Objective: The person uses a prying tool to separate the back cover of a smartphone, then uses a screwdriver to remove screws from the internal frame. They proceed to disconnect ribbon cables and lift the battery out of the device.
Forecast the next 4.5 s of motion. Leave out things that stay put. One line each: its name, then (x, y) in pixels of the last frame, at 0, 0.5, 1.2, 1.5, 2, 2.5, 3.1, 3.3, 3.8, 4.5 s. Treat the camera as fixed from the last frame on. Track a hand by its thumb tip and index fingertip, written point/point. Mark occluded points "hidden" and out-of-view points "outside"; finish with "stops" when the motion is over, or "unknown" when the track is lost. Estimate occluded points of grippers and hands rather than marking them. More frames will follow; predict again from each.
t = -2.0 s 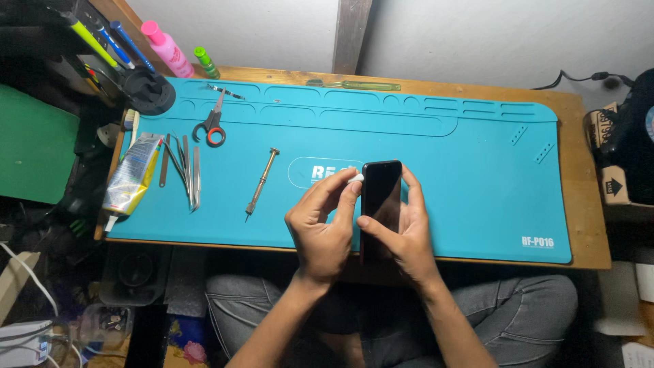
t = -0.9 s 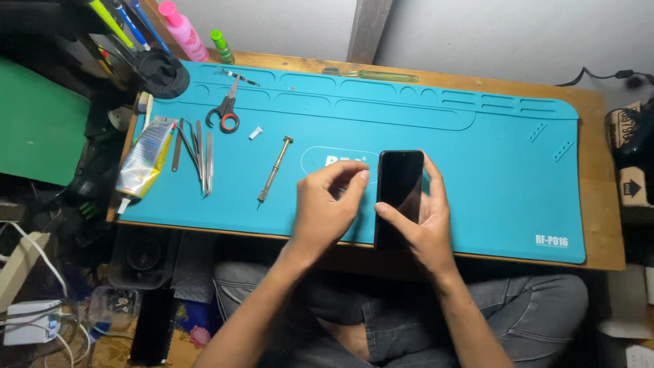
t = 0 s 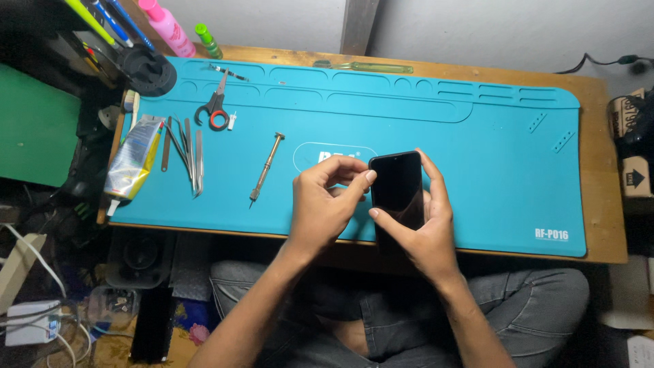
smartphone body with black screen: (398, 196) (410, 204) (407, 255) (408, 257) (409, 260) (390, 238) (389, 205) (399, 193) (414, 185) (407, 186)
left hand: (368, 175)/(365, 168) (327, 166)/(332, 163) (371, 208)/(383, 207) (372, 205)/(383, 206) (374, 210)/(376, 206) (383, 246)/(373, 201) (414, 265)/(405, 246) (395, 246)/(398, 244) (388, 242)/(397, 232) (384, 244)/(397, 233)
right hand: (373, 215)/(419, 152) (399, 202)/(421, 158) (402, 241)/(365, 205) (399, 240)/(363, 203) (399, 238)/(368, 201) (386, 220)/(363, 192) (397, 183)/(380, 172) (399, 180)/(407, 157) (392, 184)/(434, 135) (390, 178)/(430, 134)

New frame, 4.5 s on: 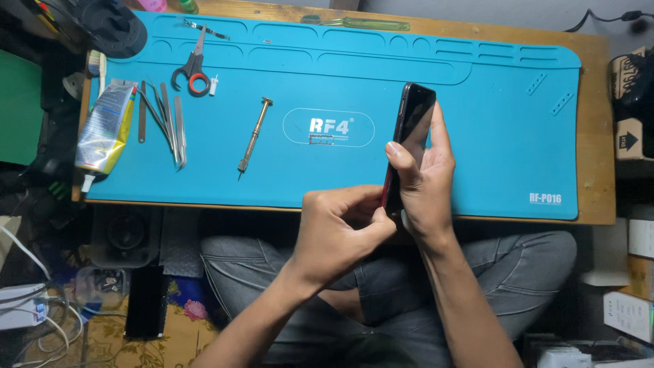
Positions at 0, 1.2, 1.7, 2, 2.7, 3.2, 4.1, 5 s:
smartphone body with black screen: (408, 148) (379, 152) (383, 188) (378, 163) (379, 158) (382, 157) (385, 154) (401, 146)
left hand: (384, 210)/(397, 198) (332, 181)/(347, 167) (342, 172)/(352, 178) (336, 158)/(347, 163) (337, 164)/(350, 156) (338, 168)/(352, 162) (336, 163)/(350, 154) (354, 150)/(367, 144)
right hand: (389, 141)/(431, 92) (410, 146)/(403, 112) (363, 219)/(356, 154) (358, 200)/(363, 127) (364, 183)/(378, 125) (366, 184)/(381, 125) (365, 178)/(387, 123) (383, 175)/(413, 115)

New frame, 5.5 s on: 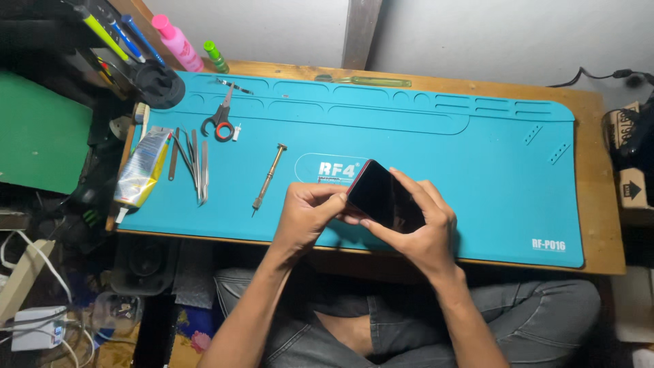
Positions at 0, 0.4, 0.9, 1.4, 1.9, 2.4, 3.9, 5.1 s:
smartphone body with black screen: (388, 198) (375, 208) (376, 218) (398, 209) (380, 199) (358, 193) (389, 192) (364, 211)
left hand: (354, 195)/(364, 187) (343, 189)/(354, 187) (354, 200)/(362, 197) (373, 232)/(381, 214) (338, 196)/(354, 176) (311, 198)/(323, 174) (358, 238)/(368, 207) (350, 171)/(358, 172)
right hand: (365, 218)/(392, 165) (351, 228)/(384, 183) (364, 221)/(395, 185) (385, 210)/(414, 182) (361, 223)/(405, 170) (340, 225)/(406, 141) (364, 232)/(414, 166) (347, 252)/(381, 176)

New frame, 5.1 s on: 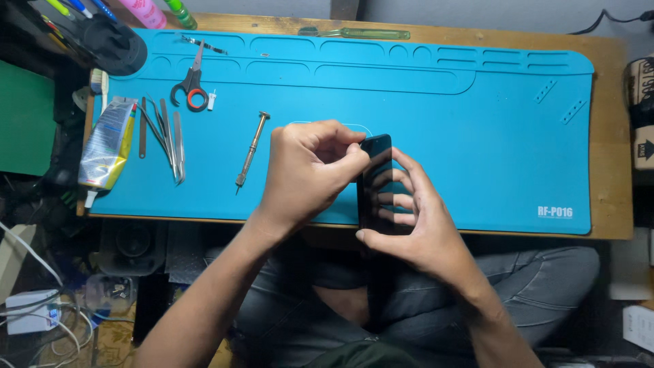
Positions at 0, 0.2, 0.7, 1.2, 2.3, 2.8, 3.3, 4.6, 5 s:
smartphone body with black screen: (375, 191) (381, 189) (378, 193) (380, 191) (385, 187) (409, 163) (418, 155) (407, 144) (407, 149)
red and black phone back cover: hidden hidden hidden hidden (382, 185) (406, 163) (410, 152) (405, 143) (405, 148)
left hand: (358, 148)/(367, 148) (355, 153)/(360, 157) (340, 171)/(334, 172) (320, 185)/(355, 154) (383, 151)/(402, 128) (401, 164)/(415, 146) (388, 184)/(398, 182) (368, 195)/(372, 197) (368, 203)/(369, 210)
right hand: (360, 236)/(390, 150) (366, 237)/(397, 145) (374, 238)/(382, 146) (400, 231)/(363, 148) (379, 180)/(404, 121) (412, 148)/(440, 106) (405, 142)/(452, 98) (409, 125)/(445, 94) (415, 126)/(443, 99)

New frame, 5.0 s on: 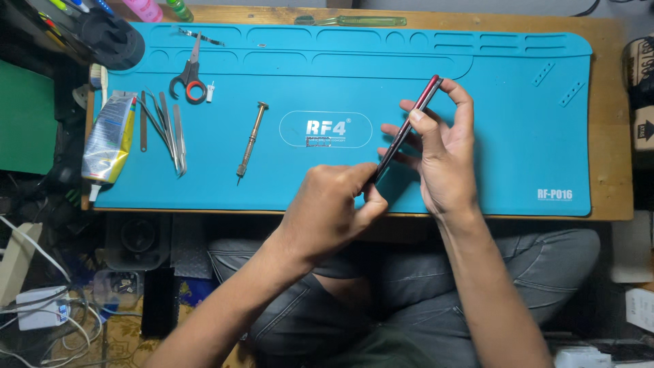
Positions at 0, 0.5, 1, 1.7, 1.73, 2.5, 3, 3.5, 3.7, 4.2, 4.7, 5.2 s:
smartphone body with black screen: (406, 132) (418, 131) (421, 133) (418, 143) (415, 139) (411, 151) (390, 197) (380, 153) (383, 144) (404, 152) (388, 153) (387, 153)
red and black phone back cover: (404, 131) (413, 130) (417, 131) (418, 141) (415, 139) (414, 149) (394, 196) (377, 151) (378, 148) (375, 151) (355, 159) (355, 161)
left hand: (369, 186)/(370, 193) (368, 178)/(381, 161) (367, 175)/(374, 162) (380, 177)/(384, 147) (381, 176)/(384, 144) (387, 181)/(385, 144) (335, 202)/(376, 180) (409, 213)/(361, 110) (398, 202)/(371, 121) (386, 205)/(372, 135) (393, 138)/(397, 127) (401, 133)/(403, 129)
right hand: (413, 109)/(441, 82) (433, 107)/(431, 99) (442, 107)/(447, 100) (446, 107)/(427, 119) (443, 110)/(434, 115) (437, 137)/(446, 116) (422, 161)/(378, 178) (407, 160)/(381, 148) (400, 158)/(386, 127) (382, 171)/(399, 128) (368, 196)/(401, 137) (359, 196)/(400, 133)

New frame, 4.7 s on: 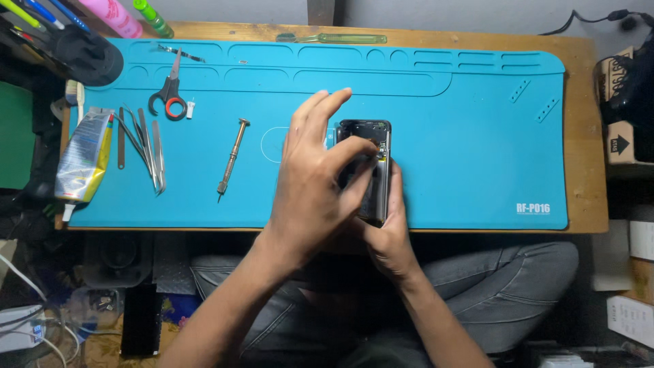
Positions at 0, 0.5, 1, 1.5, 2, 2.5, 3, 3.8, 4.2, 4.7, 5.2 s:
smartphone body with black screen: (368, 172) (366, 173) (363, 175) (390, 174) (423, 175) (415, 171) (409, 176) (396, 184) stops
red and black phone back cover: (337, 176) (337, 178) (346, 182) (326, 174) (350, 170) stops
brass precision screwdriver: (233, 158) (233, 158) (233, 158) (233, 158) (233, 158) (232, 156) (205, 158) (364, 199) (361, 200) (355, 201) (354, 203)
left hand: (369, 160)/(373, 149) (379, 155)/(381, 151) (368, 156)/(373, 154) (317, 166)/(306, 128) (309, 157)/(304, 141) (277, 161)/(261, 152) (207, 157)/(206, 154) (371, 199)/(380, 189) (367, 196)/(374, 188) (361, 197)/(370, 192) (363, 202)/(372, 186)
right hand: (347, 216)/(382, 155) (338, 216)/(380, 152) (329, 220)/(370, 152) (380, 186)/(399, 153) (417, 186)/(430, 150) (413, 184)/(427, 150) (411, 187)/(421, 151) (400, 184)/(390, 157) (400, 184)/(390, 156) (397, 186)/(386, 161) (397, 189)/(391, 160)

